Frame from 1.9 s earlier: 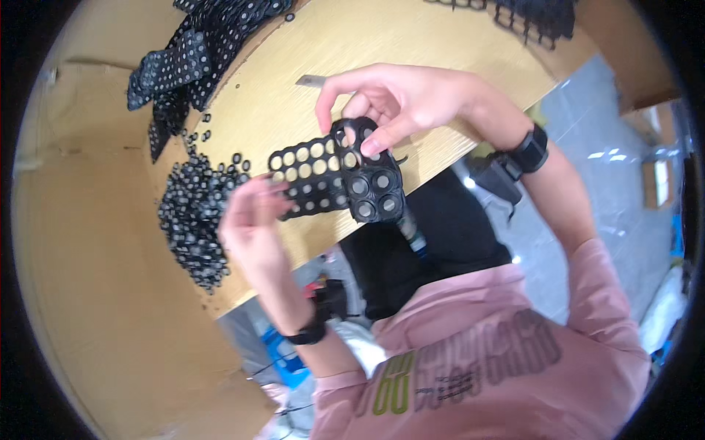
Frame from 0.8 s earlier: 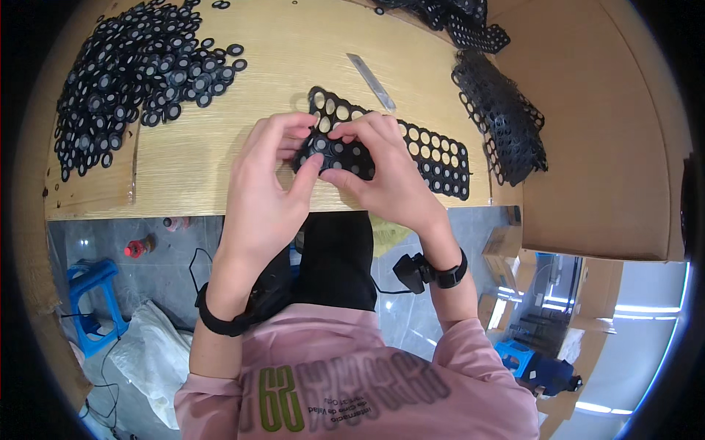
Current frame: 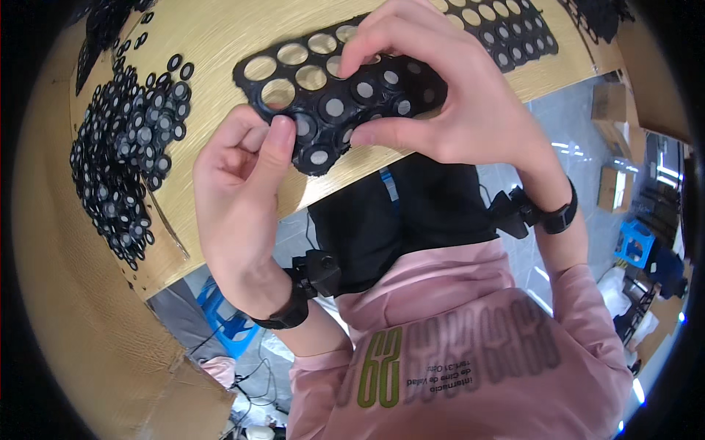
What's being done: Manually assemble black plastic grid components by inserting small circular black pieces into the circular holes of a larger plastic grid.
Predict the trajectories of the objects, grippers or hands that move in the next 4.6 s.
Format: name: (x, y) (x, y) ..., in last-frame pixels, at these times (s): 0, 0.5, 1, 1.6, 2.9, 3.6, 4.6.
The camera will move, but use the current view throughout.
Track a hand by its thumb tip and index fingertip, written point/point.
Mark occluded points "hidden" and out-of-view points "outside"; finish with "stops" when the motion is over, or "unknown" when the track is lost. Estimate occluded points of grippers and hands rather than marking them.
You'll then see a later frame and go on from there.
black perforated grid sheet: (391, 79) (370, 94) (393, 76) (394, 79) (395, 19) (396, 36) (394, 19)
flat metal blade: outside outside outside outside (370, 126) (320, 125) (385, 116)
left hand: (284, 122)/(289, 118) (255, 138)/(273, 99) (293, 116)/(292, 118) (316, 154)/(313, 141) (268, 133)/(267, 136) (264, 133)/(260, 139) (294, 107)/(290, 102)
right hand: (373, 124)/(362, 63) (371, 140)/(342, 66) outside outside (350, 123)/(366, 134) (340, 132)/(370, 135) (380, 111)/(395, 125)

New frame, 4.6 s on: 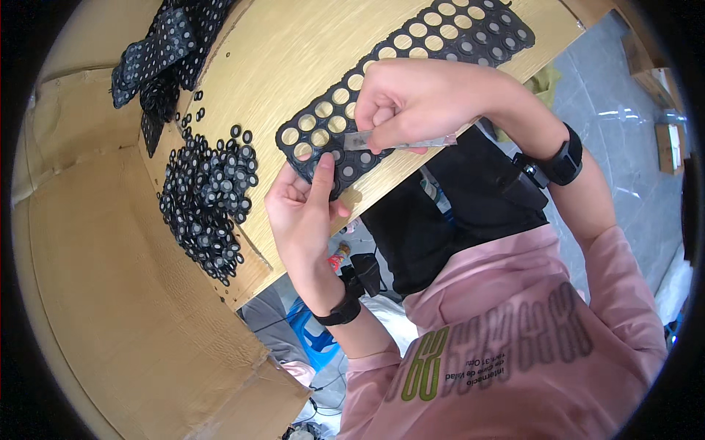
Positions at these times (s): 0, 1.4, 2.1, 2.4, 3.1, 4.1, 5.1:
black perforated grid sheet: (391, 53) (408, 67) (368, 89) (362, 93) (357, 93) (373, 83) (370, 86)
flat metal blade: (397, 142) (348, 139) (408, 120) (408, 124) (362, 121) (420, 109) (423, 111)
left hand: (328, 151)/(327, 146) (329, 144)/(327, 148) (341, 143)/(337, 156) (341, 134)/(341, 147) (334, 133)/(334, 142) (341, 158)/(311, 116) (349, 119)/(347, 123)
right hand: (384, 142)/(400, 149) (368, 143)/(396, 143) (389, 117)/(397, 127) (393, 122)/(399, 130) (386, 124)/(406, 131) (400, 104)/(412, 114) (406, 107)/(419, 115)

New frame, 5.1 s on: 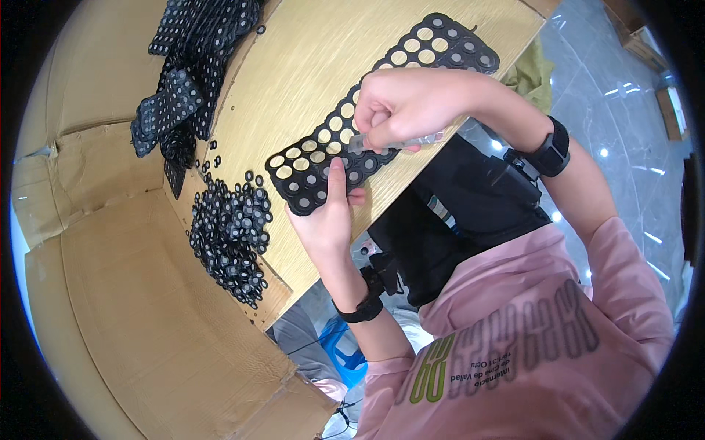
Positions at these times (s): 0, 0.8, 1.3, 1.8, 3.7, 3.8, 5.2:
black perforated grid sheet: (350, 126) (347, 129) (357, 120) (358, 120) (368, 108) (367, 108) (360, 114)
flat metal blade: (397, 143) (355, 150) (405, 128) (406, 135) (419, 127) stops
left hand: (337, 159)/(336, 161) (341, 158)/(330, 161) (338, 157)/(332, 157) (344, 145)/(348, 155) (356, 130)/(347, 130) (356, 130)/(348, 129) (357, 137)/(342, 135)
right hand: (380, 143)/(394, 147) (370, 148)/(395, 151) (389, 126)/(405, 134) (400, 131)/(398, 140) (399, 122)/(411, 131) (399, 122)/(411, 131) (396, 117)/(422, 122)

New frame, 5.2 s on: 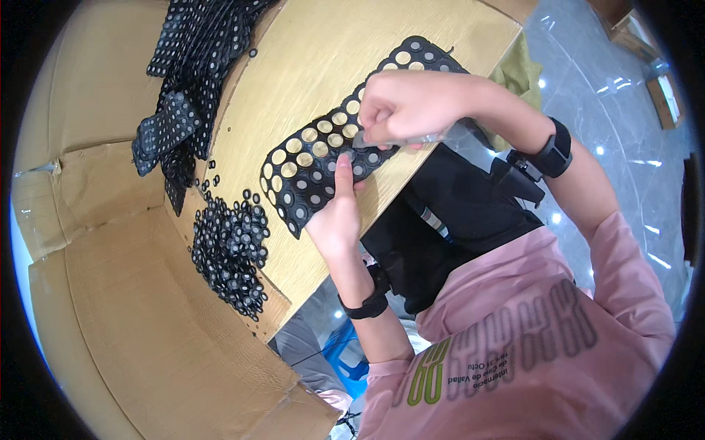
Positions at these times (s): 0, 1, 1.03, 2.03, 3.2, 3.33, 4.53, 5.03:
black perforated grid sheet: (346, 134) (347, 134) (347, 133) (346, 131) (348, 124) (346, 124) stops
flat metal blade: (401, 140) (412, 127) (412, 127) (372, 132) (423, 118) (423, 120) (437, 100) (437, 106)
left hand: (344, 156)/(330, 154) (355, 147)/(358, 151) (355, 146)/(359, 150) (355, 144)/(353, 144) (367, 129)/(367, 133) (364, 130)/(367, 133) (373, 115)/(370, 120) (381, 117)/(375, 121)
right hand: (378, 136)/(403, 139) (392, 128)/(407, 136) (392, 127)/(406, 135) (384, 130)/(413, 133) (404, 114)/(428, 120) (401, 114)/(425, 121) (412, 97)/(432, 106) (410, 101)/(439, 106)

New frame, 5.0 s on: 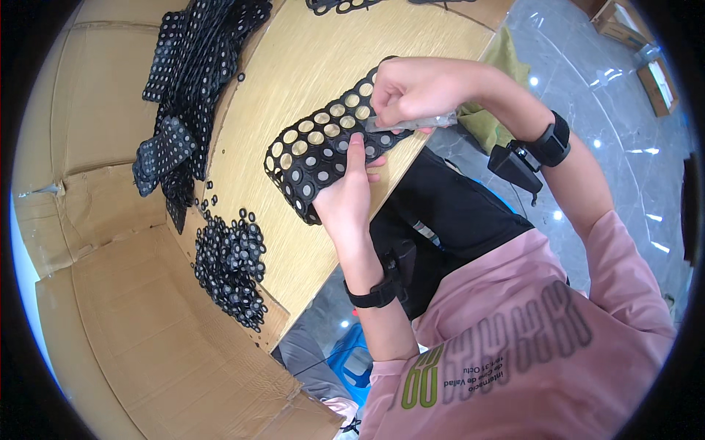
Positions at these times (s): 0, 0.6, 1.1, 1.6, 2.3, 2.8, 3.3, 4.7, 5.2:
black perforated grid sheet: (325, 143) (329, 142) (325, 137) (327, 132) (326, 133) (328, 130) (334, 126) stops
flat metal blade: (412, 123) (371, 130) (424, 112) (423, 114) (423, 118) (421, 125) (431, 103) (434, 107) (428, 116)
left hand: (360, 137)/(357, 140) (359, 135)/(357, 137) (367, 122)/(373, 136) (367, 121)/(372, 135) (366, 122)/(379, 141) (365, 123)/(370, 131) (382, 116)/(379, 130) stops
right hand: (386, 120)/(415, 123) (383, 128)/(412, 128) (398, 110)/(424, 118) (398, 111)/(425, 119) (395, 114)/(424, 122) (388, 117)/(417, 125) (401, 97)/(426, 107) (406, 103)/(431, 113) (405, 108)/(432, 116)

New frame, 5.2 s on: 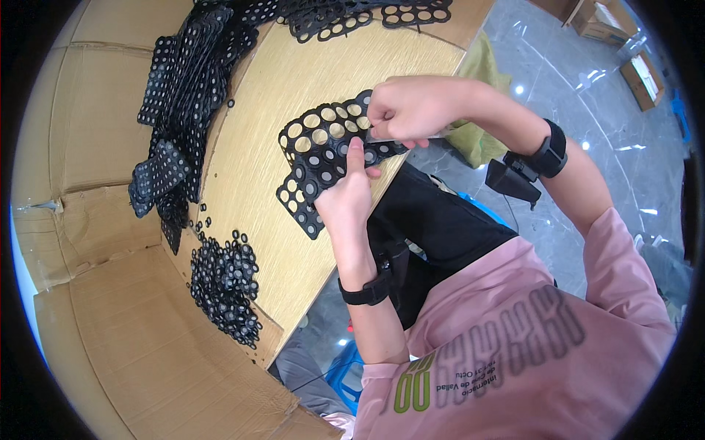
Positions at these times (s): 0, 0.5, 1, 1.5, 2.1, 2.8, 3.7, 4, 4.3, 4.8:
black perforated grid sheet: (315, 151) (315, 149) (324, 139) (325, 139) (328, 140) (336, 137) (287, 185) (269, 190) (249, 189) (237, 220)
flat metal blade: (403, 139) (381, 133) (426, 118) (425, 119) (420, 126) (391, 127) (428, 51) hidden hidden hidden
left hand: (357, 139)/(361, 150) (355, 143)/(359, 158) (369, 131)/(365, 139) (375, 132)/(368, 133) (374, 129)/(372, 134) (383, 130)/(382, 138) (283, 166)/(323, 157) (254, 190)/(271, 183) (261, 258)/(309, 259) (253, 237)/(251, 237)
right hand: (381, 132)/(407, 138) (383, 126)/(409, 132) (399, 121)/(415, 131) (396, 117)/(413, 129) (399, 120)/(416, 130) (405, 119)/(419, 128) (338, 49)/(343, 41) (273, 136)/(285, 140) (237, 172)/(234, 165) (253, 225)/(247, 216)

